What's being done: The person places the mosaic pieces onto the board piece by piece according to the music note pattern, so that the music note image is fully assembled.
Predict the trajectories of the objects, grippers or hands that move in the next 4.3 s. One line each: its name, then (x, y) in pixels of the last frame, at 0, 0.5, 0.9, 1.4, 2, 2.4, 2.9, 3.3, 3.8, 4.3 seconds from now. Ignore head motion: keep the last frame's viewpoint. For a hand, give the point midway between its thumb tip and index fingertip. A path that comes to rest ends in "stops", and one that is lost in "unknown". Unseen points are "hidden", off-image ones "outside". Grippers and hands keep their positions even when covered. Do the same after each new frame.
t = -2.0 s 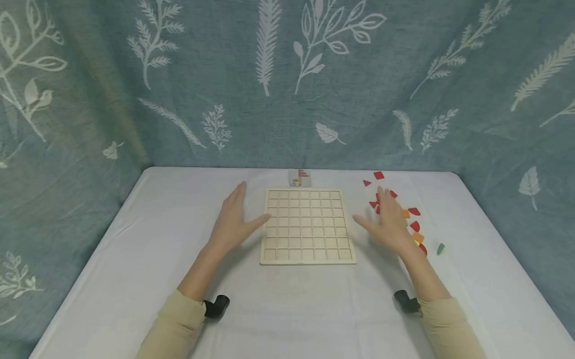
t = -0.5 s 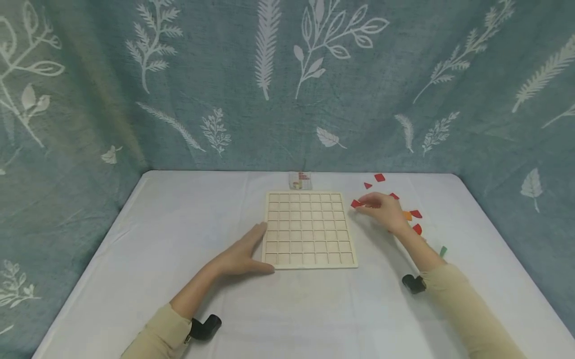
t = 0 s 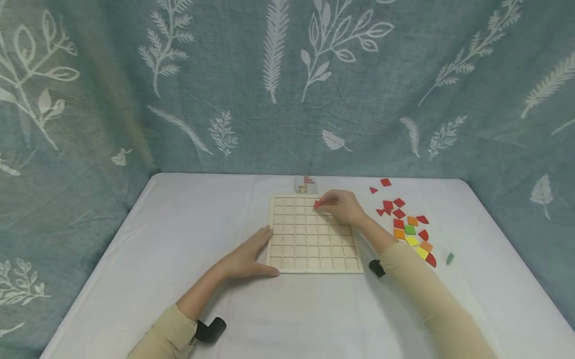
red triangle tile: (380, 211) (380, 211) (380, 211) (380, 211) (380, 211) (380, 211) (383, 213) (381, 217) (364, 216) (320, 206)
right hand: (307, 205) (299, 204) (301, 204) (298, 204) (295, 201) (311, 199) (367, 211) (366, 213) (349, 212) (306, 204)

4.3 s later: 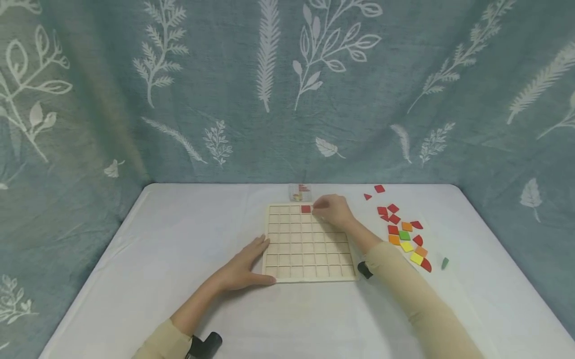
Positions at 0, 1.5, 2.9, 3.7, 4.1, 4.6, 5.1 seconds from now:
red square tile: (394, 219) hidden (334, 210) (305, 216) stops
right hand: (301, 208) (341, 203) (321, 211) (295, 215) (314, 209) (366, 208) (365, 206)

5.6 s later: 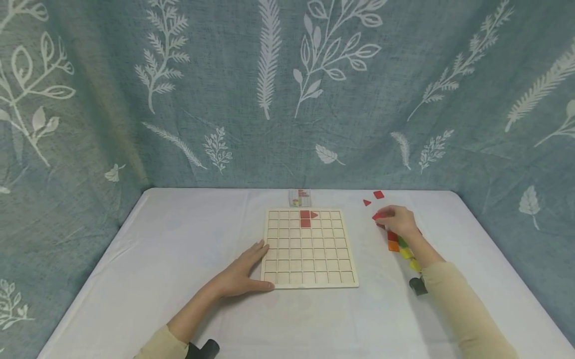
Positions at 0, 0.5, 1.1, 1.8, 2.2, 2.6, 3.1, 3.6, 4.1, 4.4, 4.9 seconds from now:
red square tile: (377, 216) (352, 214) (318, 222) stops
red triangle tile: (382, 224) (382, 224) (382, 224) (382, 224) (380, 225) (378, 225) (345, 223) (326, 223) stops
right hand: (364, 216) (339, 214) (305, 223) (326, 221) (366, 223) (364, 223) (334, 221) (312, 221) (312, 220) (329, 216) (377, 213)

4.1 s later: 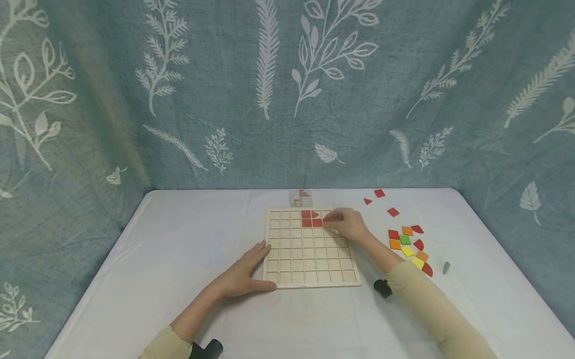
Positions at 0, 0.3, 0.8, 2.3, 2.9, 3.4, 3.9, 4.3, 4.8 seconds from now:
red square tile: (393, 211) (393, 211) (394, 212) (310, 231) stops
red square tile: (379, 192) (379, 192) (379, 192) (379, 192) (379, 192) (379, 192) (379, 194) (380, 193) (364, 197)
right hand: (313, 219) (329, 215) (378, 212) (298, 232) (297, 229) (344, 205) (368, 194) (368, 194) (353, 198)

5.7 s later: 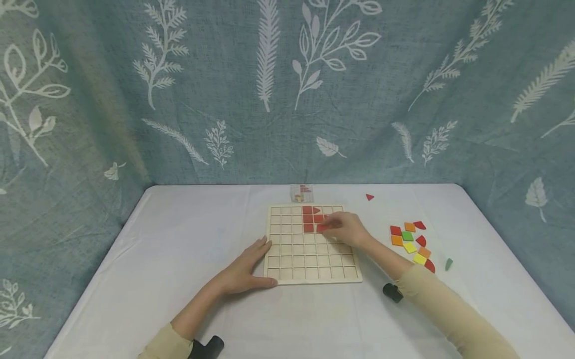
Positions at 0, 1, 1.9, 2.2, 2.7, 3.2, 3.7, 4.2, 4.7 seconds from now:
red square tile: (395, 230) hidden (390, 220) (370, 216) (337, 222) (330, 226) stops
right hand: (310, 227) (351, 224) (377, 220) (359, 217) (326, 222) (319, 224) (333, 211) (359, 194) (355, 196)

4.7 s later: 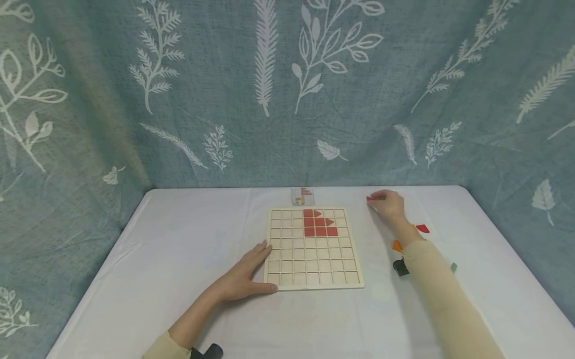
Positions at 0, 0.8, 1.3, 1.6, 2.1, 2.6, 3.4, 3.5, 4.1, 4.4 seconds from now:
red triangle tile: (370, 199) (346, 223) (344, 230) stops
orange square tile: (397, 245) (397, 245) (397, 245) (397, 245) (397, 245) (397, 245) (397, 244) (393, 244) (350, 245) (325, 248)
right hand: (357, 199) (335, 222) (330, 230) (328, 230) (331, 230) (366, 232) (381, 240) (377, 240) (336, 242) (312, 246)

